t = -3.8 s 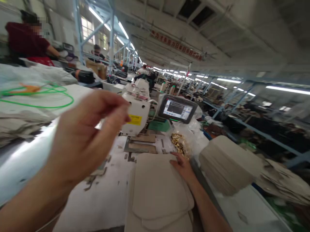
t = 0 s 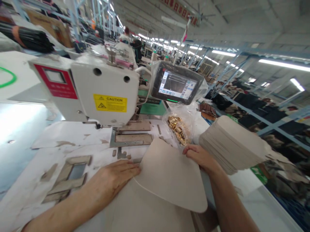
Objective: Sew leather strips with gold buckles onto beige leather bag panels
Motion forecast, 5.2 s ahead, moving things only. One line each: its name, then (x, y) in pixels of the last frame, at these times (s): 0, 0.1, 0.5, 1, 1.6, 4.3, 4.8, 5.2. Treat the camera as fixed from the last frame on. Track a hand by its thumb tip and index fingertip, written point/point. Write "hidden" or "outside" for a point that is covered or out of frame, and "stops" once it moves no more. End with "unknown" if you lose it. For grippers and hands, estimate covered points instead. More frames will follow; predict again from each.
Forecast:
beige leather bag panel: (170, 175) (170, 177) (147, 150) (145, 146) (145, 143) stops
gold buckle: hidden hidden hidden hidden hidden hidden (172, 136) (154, 140)
left hand: (133, 177)/(141, 172) (134, 176)/(142, 172) (107, 166)/(124, 157) (102, 177)/(125, 166) (113, 175)/(135, 162) unknown
right hand: (185, 155)/(183, 155) (186, 157)/(185, 159) (163, 130)/(163, 126) (162, 155)/(158, 143) (160, 165)/(158, 148) unknown

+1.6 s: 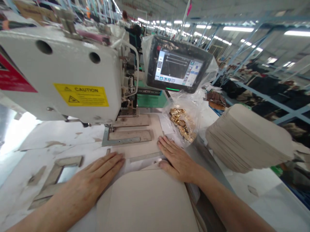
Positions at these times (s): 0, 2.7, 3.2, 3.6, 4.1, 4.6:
gold buckle: hidden hidden (172, 131) (152, 137) (144, 140) (147, 141)

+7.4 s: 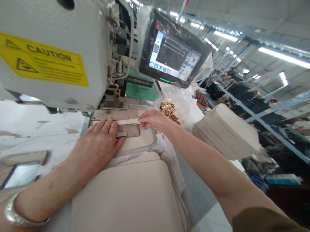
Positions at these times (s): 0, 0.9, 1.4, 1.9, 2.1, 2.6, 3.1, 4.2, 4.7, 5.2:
beige leather bag panel: (132, 138) (132, 138) (132, 138) (132, 138) (132, 138) (132, 138) (132, 138) (132, 138) (126, 130) (170, 114)
beige leather strip: (124, 122) (113, 122) (118, 122) (116, 122) (112, 122) (86, 122) (71, 118) (117, 119) (121, 120) (158, 114)
gold buckle: (141, 121) (139, 122) (141, 122) (138, 122) (135, 122) (114, 122) (106, 119) (139, 119) (148, 115) (179, 106)
left hand: (122, 137)/(117, 123) (127, 135)/(136, 127) (105, 138)/(107, 126) (105, 138)/(107, 129) (100, 137)/(100, 132) (76, 139)/(62, 140) (61, 135)/(49, 134) (101, 146)/(105, 145) (124, 164)/(125, 167) unknown
right hand: (139, 121)/(141, 120) (139, 123)/(141, 123) (139, 123)/(140, 123) (139, 123)/(142, 119) (134, 123)/(138, 119) (113, 124)/(117, 119) (102, 121)/(105, 115) (137, 120)/(140, 118) (146, 118)/(148, 117) (178, 109)/(183, 104)

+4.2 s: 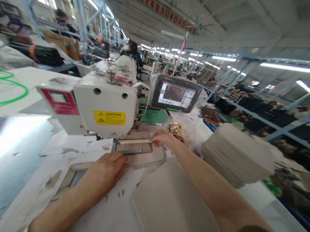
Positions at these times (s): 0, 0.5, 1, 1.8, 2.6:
beige leather bag panel: (140, 155) (144, 150) (174, 139) outside hidden
beige leather bag panel: (172, 200) (172, 200) (172, 200) (176, 218) (166, 166)
beige leather strip: (135, 141) (138, 142) (167, 137) hidden hidden
gold buckle: (152, 140) (159, 137) (183, 131) hidden hidden
left hand: (126, 164)/(127, 163) (142, 180)/(142, 184) unknown
right hand: (150, 142)/(153, 139) (158, 139)/(159, 138) (182, 133)/(186, 128) (220, 188)/(214, 173) (175, 150)/(174, 148)

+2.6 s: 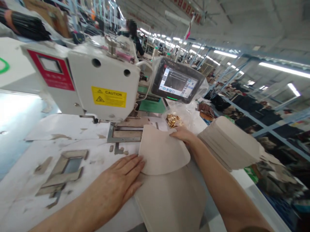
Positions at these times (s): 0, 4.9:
beige leather bag panel: (162, 151) (144, 144)
right hand: (172, 138)/(171, 136) (147, 134)/(148, 132)

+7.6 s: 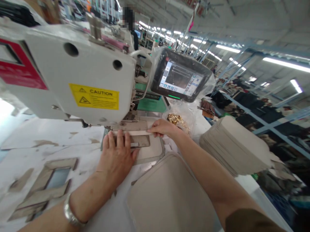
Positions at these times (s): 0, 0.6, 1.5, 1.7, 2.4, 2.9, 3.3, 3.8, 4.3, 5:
beige leather strip: (133, 133) (132, 133) (132, 133) (134, 132) (135, 133) (136, 133) (136, 133) (135, 133) (125, 134) (131, 133)
left hand: (135, 149)/(127, 133) (133, 150)/(123, 134) (134, 149)/(123, 133) (135, 149)/(127, 133) (136, 149)/(130, 134) (137, 149)/(130, 134) (137, 148)/(132, 135) (135, 148)/(130, 135) (147, 147)/(146, 135) (129, 147)/(124, 141)

